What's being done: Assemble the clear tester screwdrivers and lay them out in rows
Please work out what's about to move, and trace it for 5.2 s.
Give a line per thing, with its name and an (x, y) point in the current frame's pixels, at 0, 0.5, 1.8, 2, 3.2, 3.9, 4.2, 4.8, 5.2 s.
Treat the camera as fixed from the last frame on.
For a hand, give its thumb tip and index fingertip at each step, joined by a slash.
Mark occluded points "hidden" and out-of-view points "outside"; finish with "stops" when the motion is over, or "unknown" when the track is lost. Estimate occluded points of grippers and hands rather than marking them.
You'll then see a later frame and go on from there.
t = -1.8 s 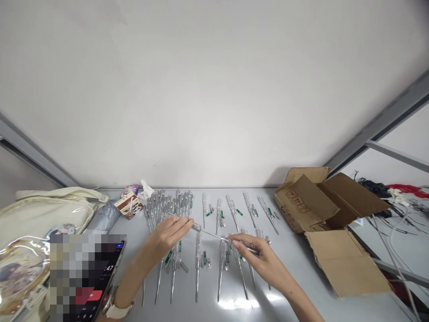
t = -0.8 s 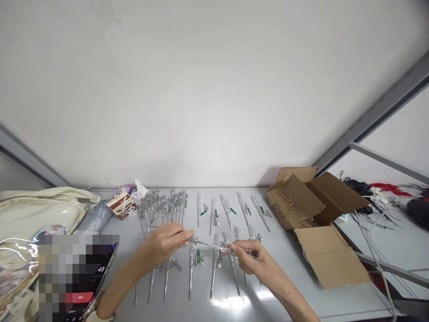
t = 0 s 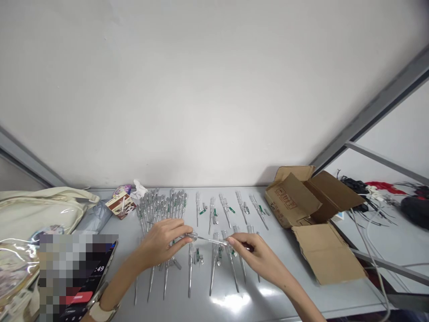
clear tester screwdriver with green insert: (228, 243) (224, 238) (241, 222) (281, 244) (288, 250) stops
clear tester screwdriver: (183, 235) (182, 229) (179, 216) (181, 215) (187, 227) (179, 207) (182, 203) (186, 200) (186, 198)
left hand: (188, 237)/(190, 235) (193, 231)/(190, 229) (189, 214)/(188, 216) (190, 212)/(189, 216) (199, 224)/(195, 226) (187, 208)/(186, 210) (186, 207)/(187, 210) (188, 202)/(188, 200) (188, 199)/(188, 195)
right hand: (228, 240)/(223, 250) (222, 238)/(221, 243) (240, 224)/(235, 215) (279, 249)/(279, 238) (201, 220)/(200, 230) (213, 209)/(214, 218) (212, 210)/(213, 219) (208, 207)/(210, 216) (210, 207)/(212, 215)

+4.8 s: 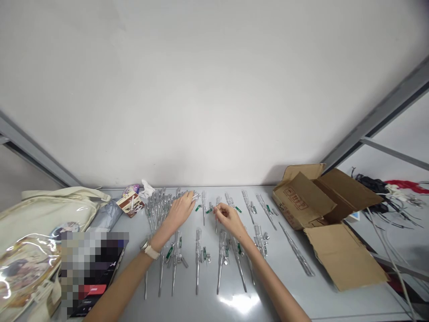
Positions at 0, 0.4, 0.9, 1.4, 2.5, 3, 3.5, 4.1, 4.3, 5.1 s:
clear tester screwdriver with green insert: (297, 251) (297, 251) (297, 251) (297, 251) (297, 251) (297, 251) (297, 250) (299, 254) (287, 247) (229, 229)
clear tester screwdriver: hidden hidden hidden hidden hidden hidden hidden (188, 194) (186, 198) (186, 216)
left hand: (194, 201)/(194, 199) (194, 199)/(193, 195) (196, 196)/(197, 194) (197, 197)/(195, 194) (194, 206)/(194, 208) (190, 200)/(190, 199) (190, 201)/(193, 202) (187, 197)/(187, 199) (188, 199)/(187, 197) (186, 216)/(194, 213)
right hand: (214, 207)/(216, 215) (215, 206)/(217, 215) (209, 205)/(212, 213) (206, 204)/(204, 207) (232, 222)/(228, 224) (297, 263)/(300, 258) (299, 256)/(301, 256) (297, 256)/(300, 257) (282, 247)/(284, 248) (239, 238)/(229, 224)

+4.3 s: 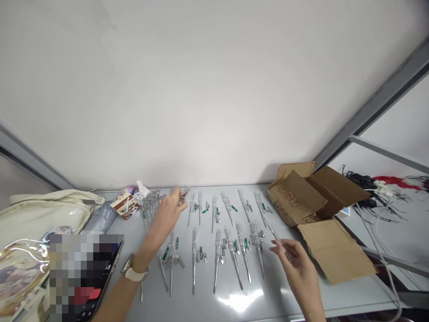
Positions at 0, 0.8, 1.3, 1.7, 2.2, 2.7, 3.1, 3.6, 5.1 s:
clear tester screwdriver with green insert: (280, 243) (222, 227) (224, 231) (224, 232) (222, 241) (222, 241) (222, 241) (217, 231) (213, 218)
clear tester screwdriver: (182, 199) (182, 216) (183, 217) (183, 218) (183, 219) (185, 224) (185, 225) (182, 227) (178, 220)
left hand: (183, 199)/(183, 197) (182, 216)/(190, 213) (183, 218)/(191, 214) (183, 220)/(191, 218) (176, 225)/(191, 220) (180, 225)/(194, 226) (180, 227)/(193, 228) (186, 230)/(193, 228) (190, 218)/(191, 223)
right hand: (277, 244)/(278, 244) (234, 236)/(224, 223) (234, 238)/(223, 226) (232, 237)/(224, 228) (224, 243)/(219, 237) (226, 247)/(218, 240) (220, 240)/(218, 249) (217, 232)/(214, 237) (220, 217)/(211, 216)

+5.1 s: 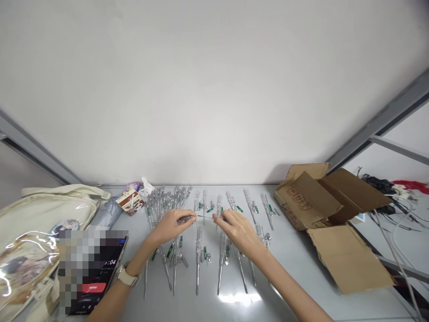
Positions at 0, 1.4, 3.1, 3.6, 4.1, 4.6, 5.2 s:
clear tester screwdriver with green insert: (220, 220) (302, 244) stops
clear tester screwdriver: (182, 219) (207, 234) (213, 225) (231, 227) (279, 227) (285, 238) (292, 253)
left hand: (194, 218)/(196, 222) (223, 235)/(232, 232) (217, 230)/(227, 230) (228, 228)/(238, 221) (288, 230)/(285, 222) (286, 235)/(287, 227) (224, 219)/(227, 224)
right hand: (226, 218)/(216, 217) (226, 234)/(220, 246) (227, 219)/(225, 223) (247, 216)/(248, 222) (301, 238)/(304, 251) (288, 239)/(288, 244) (297, 262)/(298, 262)

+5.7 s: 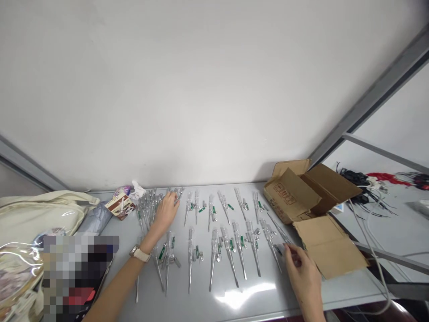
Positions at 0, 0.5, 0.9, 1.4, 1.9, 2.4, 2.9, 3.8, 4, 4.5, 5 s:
clear tester screwdriver with green insert: (280, 232) (284, 231) (292, 235) (231, 242) (232, 245) (228, 249) (224, 263) (216, 242) (214, 237) (210, 224) (204, 211)
clear tester screwdriver: hidden (180, 195) (179, 199) (188, 219) (190, 219) (192, 227) (189, 234) (184, 233) (183, 232) (178, 223) (178, 212)
left hand: (177, 201)/(178, 200) (181, 198)/(180, 199) (182, 201)/(182, 188) (189, 217)/(198, 216) (189, 219)/(196, 217) (181, 224)/(198, 223) (199, 245)/(189, 241) (196, 239)/(184, 237) (195, 235)/(188, 234) (189, 223)/(192, 224) (187, 209)/(188, 213)
right hand: (286, 248)/(285, 248) (289, 240)/(291, 238) (293, 238)/(295, 239) (243, 247)/(237, 241) (243, 249)/(231, 236) (230, 246)/(222, 245) (226, 264)/(217, 255) (218, 243)/(214, 241) (216, 235)/(213, 240) (214, 226)/(208, 223) (203, 212)/(202, 212)

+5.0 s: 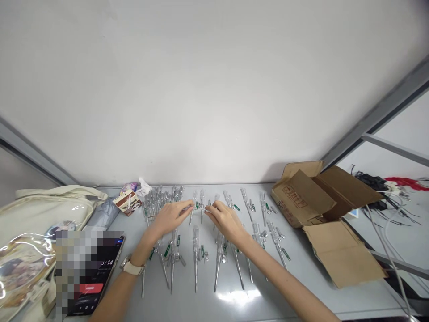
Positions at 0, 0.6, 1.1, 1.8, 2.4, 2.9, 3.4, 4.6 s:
clear tester screwdriver with green insert: (211, 211) (215, 236) (215, 235) (215, 238) (212, 227) (203, 209) (204, 202) (204, 204)
clear tester screwdriver: (184, 210) (176, 204) (176, 209) (172, 212) (178, 218) (183, 220) (177, 201) (181, 207)
left hand: (193, 207)/(194, 211) (183, 201)/(182, 204) (183, 209)/(180, 208) (178, 211)/(176, 213) (185, 217)/(182, 217) (190, 219)/(187, 223) (179, 207)/(181, 212) (186, 193)/(188, 195)
right hand: (209, 211)/(208, 211) (215, 241)/(215, 241) (218, 238)/(216, 240) (221, 240)/(217, 243) (210, 234)/(207, 232) (193, 215)/(193, 216) (197, 209)/(197, 209) (197, 210)/(197, 209)

